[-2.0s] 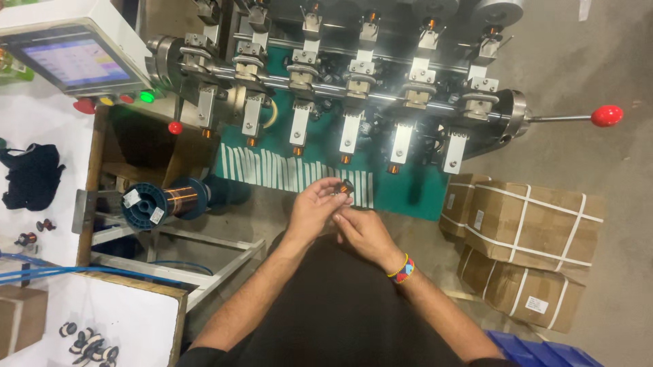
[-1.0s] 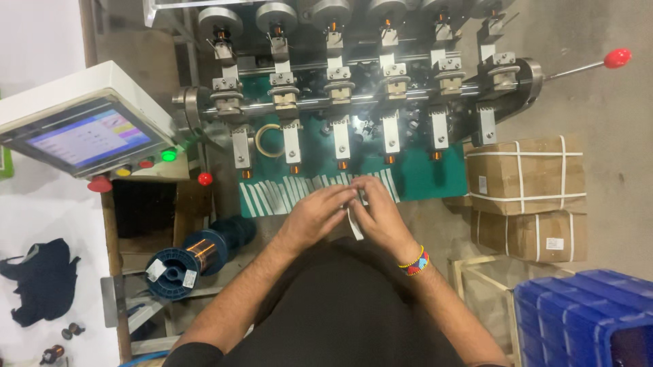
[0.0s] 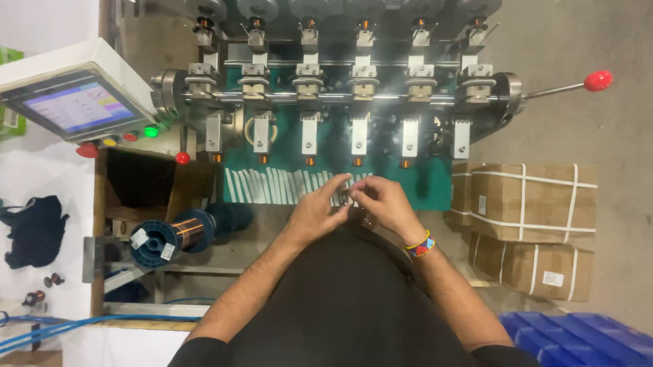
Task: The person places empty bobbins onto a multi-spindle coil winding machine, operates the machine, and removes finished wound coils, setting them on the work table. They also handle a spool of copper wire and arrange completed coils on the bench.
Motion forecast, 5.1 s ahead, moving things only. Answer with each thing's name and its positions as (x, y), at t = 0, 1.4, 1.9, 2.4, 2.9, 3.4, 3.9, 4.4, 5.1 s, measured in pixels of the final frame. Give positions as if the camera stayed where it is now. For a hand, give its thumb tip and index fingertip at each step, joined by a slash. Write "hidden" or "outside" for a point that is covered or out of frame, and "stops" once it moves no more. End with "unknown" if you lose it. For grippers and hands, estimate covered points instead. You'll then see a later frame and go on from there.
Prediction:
small copper coil on black bobbin: (348, 199) hidden (423, 173) stops
small copper coil on black bobbin: (406, 163) (402, 171) (326, 206) (327, 188) (359, 187) (339, 193) (332, 186) (306, 211) (339, 197)
white tape strip: hidden hidden (372, 189) (372, 189) (372, 189) (372, 189) (339, 210) (312, 213) (343, 195)
left hand: (349, 207)/(348, 170) (396, 196)/(392, 203) (321, 215)/(332, 194) (330, 200)/(335, 182) (352, 199)/(353, 183) (337, 205)/(332, 189) (330, 203)/(332, 175) (302, 211)/(315, 206) (344, 208)/(339, 179)
right hand: (354, 193)/(352, 188) (404, 164)/(391, 175) (347, 197)/(340, 226) (332, 213)/(333, 217) (354, 217)/(360, 226) (369, 174)/(370, 171) (337, 190)/(337, 180) (325, 214)/(325, 213) (352, 209)/(351, 194)

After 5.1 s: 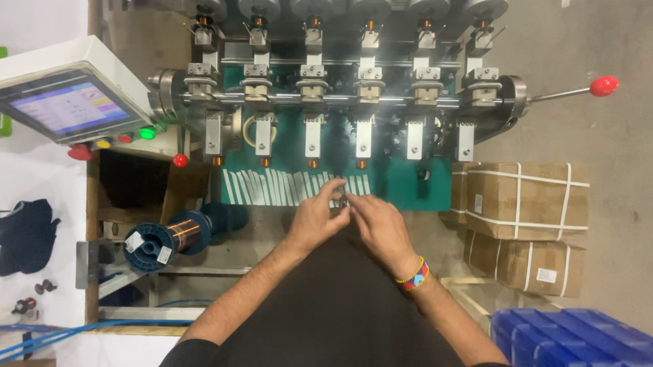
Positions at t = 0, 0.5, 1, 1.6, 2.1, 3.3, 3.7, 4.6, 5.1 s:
small copper coil on black bobbin: (342, 201) (408, 181) (409, 175) stops
small copper coil on black bobbin: (362, 164) (362, 164) (362, 164) (326, 219) (324, 210) (332, 193) (297, 195) (308, 203) (386, 202)
white tape strip: hidden hidden hidden (353, 189) (353, 189) (334, 204) (320, 208) (315, 201) hidden
left hand: (345, 211)/(340, 182) (377, 147)/(370, 135) (343, 167)/(347, 168) (313, 227)/(326, 205) (322, 218)/(326, 199) (332, 206)/(328, 178) (307, 205)/(307, 186) (315, 215)/(317, 179) (336, 194)/(321, 188)
right hand: (354, 213)/(354, 198) (407, 186)/(412, 177) (371, 183)/(364, 171) (336, 203)/(333, 229) (338, 208)/(339, 210) (337, 195)/(335, 181) (332, 220)/(328, 226) (322, 200)/(322, 194) (387, 204)/(386, 197)

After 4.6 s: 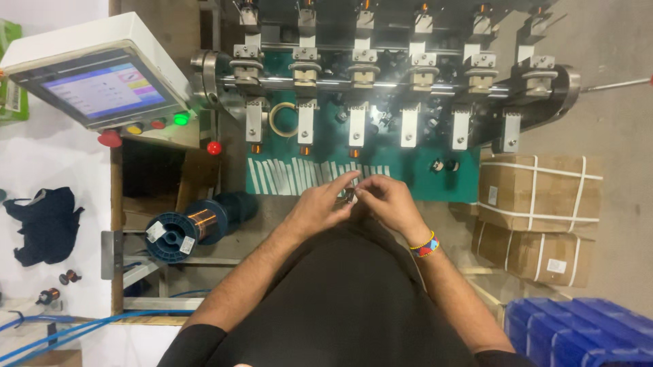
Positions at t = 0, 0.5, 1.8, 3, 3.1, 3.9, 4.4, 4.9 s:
small copper coil on black bobbin: (350, 193) (412, 192) (426, 170) stops
small copper coil on black bobbin: (355, 153) (355, 153) (337, 182) (406, 174) (394, 173) (339, 184) (346, 202) (366, 190)
white tape strip: hidden (389, 182) (389, 182) (389, 182) (389, 182) (347, 179) (342, 202) (363, 190)
left hand: (353, 206)/(357, 169) (366, 184)/(350, 178) (336, 192)/(339, 170) (398, 184)/(393, 167) (386, 183)/(379, 167) (341, 197)/(339, 168) (337, 207)/(347, 194) (361, 205)/(364, 169)
right hand: (359, 190)/(357, 184) (411, 195)/(410, 188) (358, 192)/(346, 213) (400, 204)/(399, 216) (388, 206)/(386, 216) (348, 190)/(349, 177) (359, 214)/(360, 212) (375, 189)/(373, 181)

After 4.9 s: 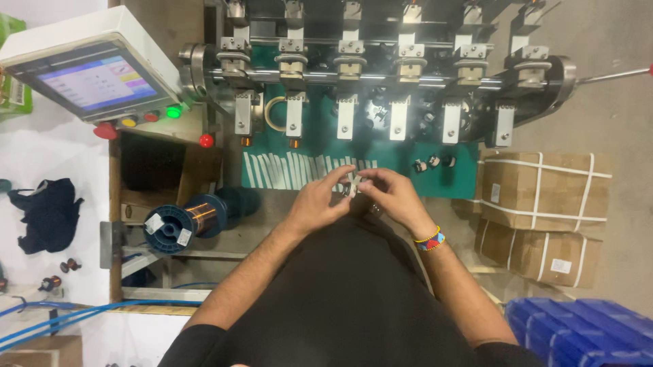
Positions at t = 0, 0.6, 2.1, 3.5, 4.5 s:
small copper coil on black bobbin: (352, 185) (393, 185) (413, 161) stops
small copper coil on black bobbin: (295, 144) (295, 144) (327, 205) (348, 179) (331, 184)
white tape strip: hidden (376, 175) (376, 175) (351, 200) (334, 183)
left hand: (350, 200)/(352, 163) (341, 161)/(330, 160) (320, 208)/(330, 191) (345, 192)/(349, 171) (331, 197)/(330, 162)
right hand: (364, 184)/(363, 176) (389, 188)/(392, 182) (336, 192)/(339, 196) (355, 187)/(359, 169) (338, 180)/(337, 176)

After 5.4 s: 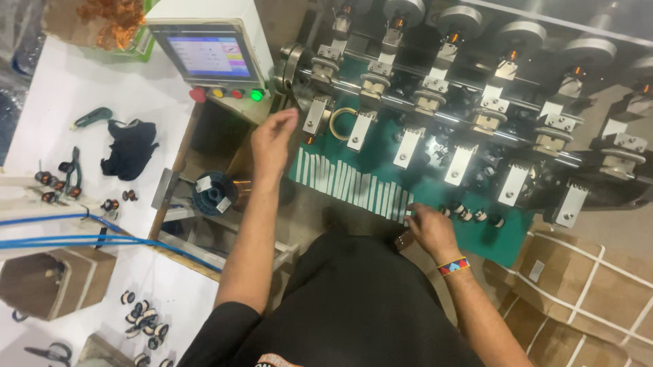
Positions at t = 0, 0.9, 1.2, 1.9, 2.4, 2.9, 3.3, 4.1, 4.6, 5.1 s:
small copper coil on black bobbin: (412, 213) (444, 217) stops
small copper coil on black bobbin: (309, 140) (314, 199) (348, 188) (392, 190) (364, 199) (378, 205) (375, 218) (442, 231) (469, 241) (488, 237)
white tape strip: hidden (409, 209) (409, 209) (409, 209) (409, 209) (377, 220) (372, 216) (430, 227) hidden hidden
left hand: (295, 120)/(297, 116) (307, 207)/(317, 187) (347, 196)/(362, 184) (385, 200)/(383, 181) (361, 210)/(357, 189) (369, 216)/(382, 201) (364, 213)/(378, 210) (433, 235)/(443, 207) (421, 194)/(405, 158) (417, 165)/(417, 131)
right hand: (408, 219)/(411, 209) (336, 192)/(334, 215) (359, 211)/(353, 218) (380, 248)/(375, 236) (402, 206)/(404, 201) (381, 216)/(388, 199) (388, 229)/(389, 225) (443, 228)/(444, 220) (459, 241)/(472, 237) (435, 296)/(435, 296)

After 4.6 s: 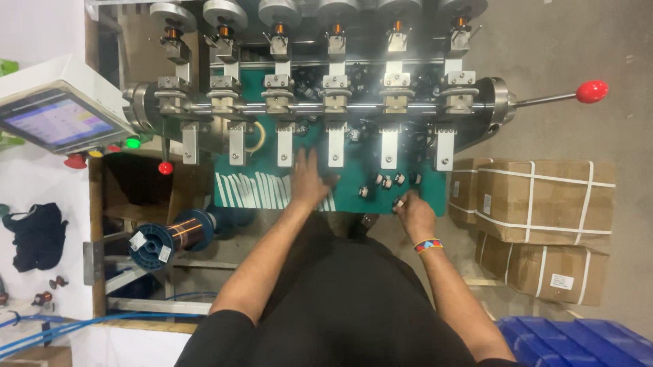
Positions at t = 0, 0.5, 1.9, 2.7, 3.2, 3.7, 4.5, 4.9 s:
small copper coil on black bobbin: (399, 205) (410, 193) stops
bunch of empty black bobbins: hidden hidden (321, 198) (367, 211) (379, 212) (365, 207) (334, 207) (331, 202)
empty black bobbin: hidden hidden hidden (409, 202) (433, 181) (433, 177) (443, 175) (443, 175)
left hand: (340, 177)/(314, 149) (333, 150)/(320, 118) (329, 176)/(338, 188) (385, 191)/(391, 199) (393, 204)/(397, 193) (374, 194)/(374, 193) (345, 210)/(340, 194) (347, 203)/(342, 184)
right hand: (394, 207)/(404, 199) (392, 264)/(393, 264) (335, 183)/(340, 172) (393, 211)/(402, 192) (431, 181)/(421, 178) (435, 174)/(421, 174) (386, 172)/(382, 172) (347, 196)/(344, 193)

